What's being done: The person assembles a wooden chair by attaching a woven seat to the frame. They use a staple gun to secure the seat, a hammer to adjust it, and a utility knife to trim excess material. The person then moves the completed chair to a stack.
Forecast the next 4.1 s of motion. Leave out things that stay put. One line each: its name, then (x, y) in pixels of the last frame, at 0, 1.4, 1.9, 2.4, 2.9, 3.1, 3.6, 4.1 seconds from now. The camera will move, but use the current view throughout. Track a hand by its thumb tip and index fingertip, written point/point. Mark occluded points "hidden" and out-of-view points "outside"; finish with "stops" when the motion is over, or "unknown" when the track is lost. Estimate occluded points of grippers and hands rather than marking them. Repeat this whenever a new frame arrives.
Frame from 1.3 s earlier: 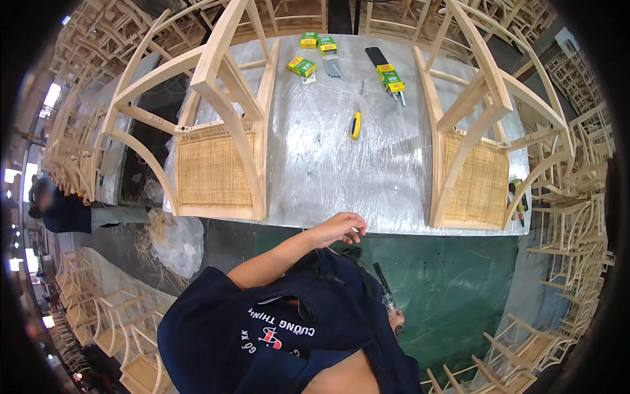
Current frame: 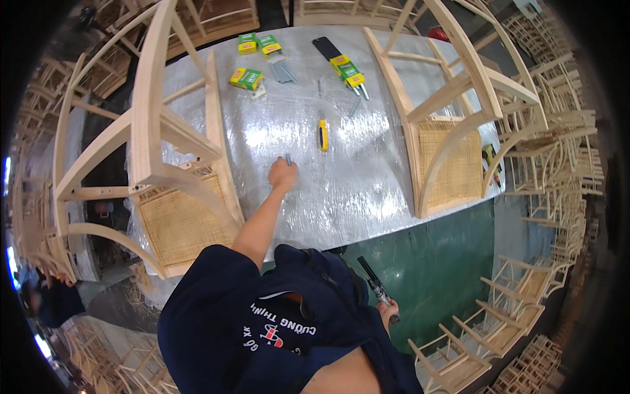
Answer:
gray pneumatic staple gun: (380, 291) (461, 297) (464, 295) (444, 289) (449, 290) (448, 261) (401, 242) (330, 264)
strip of metal staples: (288, 160) (460, 295) hidden hidden hidden hidden hidden hidden
left hand: (294, 162)/(285, 164) (453, 298)/(456, 293) (437, 297)/(453, 267) (458, 299)/(464, 250) (452, 316)/(473, 254) (440, 245)/(437, 214) (246, 315)/(299, 278) (212, 353)/(225, 355)
right hand: (392, 299)/(392, 301) (462, 309)/(486, 271) (462, 305)/(487, 268) (424, 277)/(459, 257) (436, 286)/(454, 258) (447, 274)/(455, 248) (399, 246)/(404, 224) (330, 270)/(323, 247)

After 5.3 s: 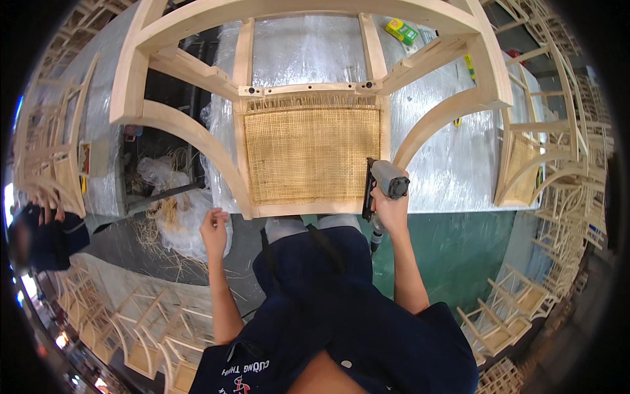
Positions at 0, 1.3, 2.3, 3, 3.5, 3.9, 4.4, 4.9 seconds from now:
gray pneumatic staple gun: (384, 187) (384, 152) (392, 137) (392, 136) (392, 136) (383, 171) (449, 233) (461, 238)
left hand: (219, 215)/(221, 208) (221, 183)/(224, 185) (222, 187)/(225, 187) (219, 188)/(224, 189) (219, 188)/(224, 187) (219, 186)/(223, 187) (221, 178)/(222, 179) (222, 176)/(224, 177)
right hand: (375, 191)/(388, 167) (371, 147)/(390, 131) (379, 135)/(389, 124) (380, 130)/(387, 121) (377, 131)/(383, 128) (374, 176)/(385, 145) (452, 251)/(456, 223) (455, 248)/(471, 226)

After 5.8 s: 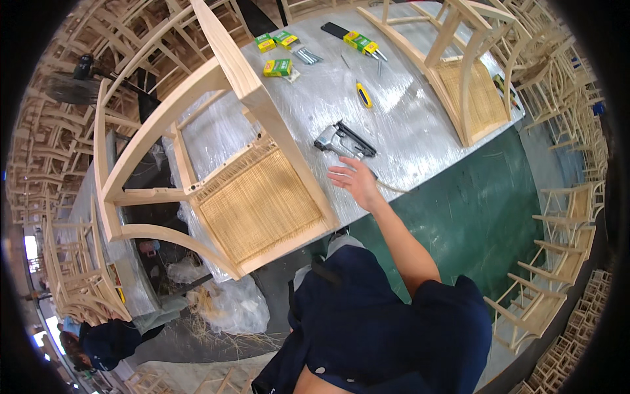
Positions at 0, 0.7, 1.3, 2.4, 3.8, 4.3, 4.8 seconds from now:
wooden-handled chisel: hidden hidden hidden (507, 103) (512, 120) (511, 116) (508, 105)
left hand: (290, 306)/(291, 305) (392, 255)/(383, 234) (489, 237)/(484, 245) (484, 211)/(485, 219) (486, 109)/(482, 103) (476, 95)/(469, 82) (474, 100)/(465, 85)
right hand: (354, 161)/(338, 156) (382, 256)/(376, 237) (498, 267)/(482, 252) (513, 224)/(505, 230) (513, 123)/(511, 124) (511, 118)/(510, 116) (501, 103)/(498, 94)

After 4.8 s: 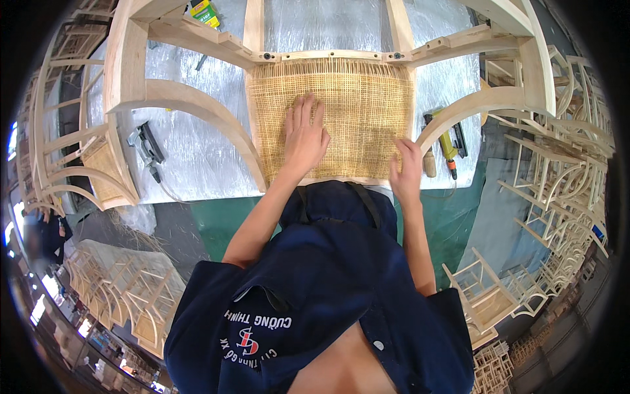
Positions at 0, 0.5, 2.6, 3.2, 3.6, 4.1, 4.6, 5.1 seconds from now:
left hand: (323, 130)/(319, 101) (336, 109)/(329, 82) (323, 89)/(337, 74) (328, 89)/(339, 73) (327, 89)/(336, 72) (328, 90)/(336, 72) (327, 90)/(336, 72) (333, 96)/(339, 75)
right hand: (395, 155)/(397, 140) (345, 103)/(347, 80) (338, 190)/(337, 178) (306, 186)/(298, 170) (356, 193)/(356, 169) (363, 189)/(356, 162) (363, 190)/(357, 163) (358, 183)/(354, 163)

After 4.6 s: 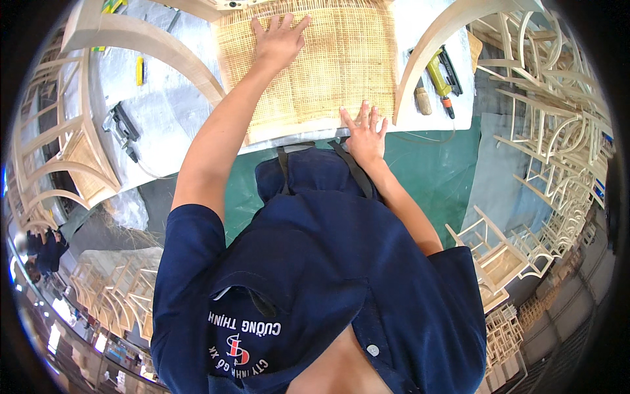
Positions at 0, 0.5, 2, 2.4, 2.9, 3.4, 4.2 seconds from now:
left hand: (300, 34)/(308, 15) (307, 39)/(312, 18) (319, 43)/(313, 26) (319, 44)/(312, 24) (319, 44)/(312, 23) (321, 47)/(316, 24) (323, 48)/(319, 27)
right hand: (353, 136)/(343, 108) (347, 128)/(339, 107) (304, 15)/(310, 12) (305, 17)/(308, 11) (321, 19)/(318, 11) (321, 17)/(321, 11) (305, 18)/(311, 15)

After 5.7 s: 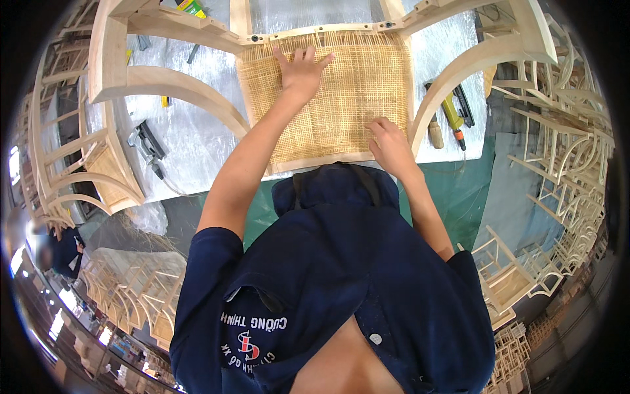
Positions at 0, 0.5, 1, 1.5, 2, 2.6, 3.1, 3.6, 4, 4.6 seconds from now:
wooden-handled chisel: (435, 132) (435, 132) (436, 132) (434, 130) (434, 130) (434, 130) (434, 130) (439, 134) (414, 134) (344, 74)
left hand: (301, 73)/(330, 55) (302, 73)/(332, 51) (305, 73)/(332, 50) (305, 71)/(329, 49) (303, 71)/(330, 49) (308, 71)/(330, 51) (317, 72)/(328, 52) (339, 76)/(334, 53) (339, 78)/(334, 55) (338, 83)/(334, 64)
right hand: (375, 138)/(371, 125) (437, 143)/(446, 132) (431, 135)/(447, 127) (367, 172)/(356, 152) (364, 167)/(363, 141) (368, 162)/(368, 139) (377, 145)/(378, 124) (431, 138)/(446, 129) (408, 142)/(423, 125) (341, 84)/(352, 72)

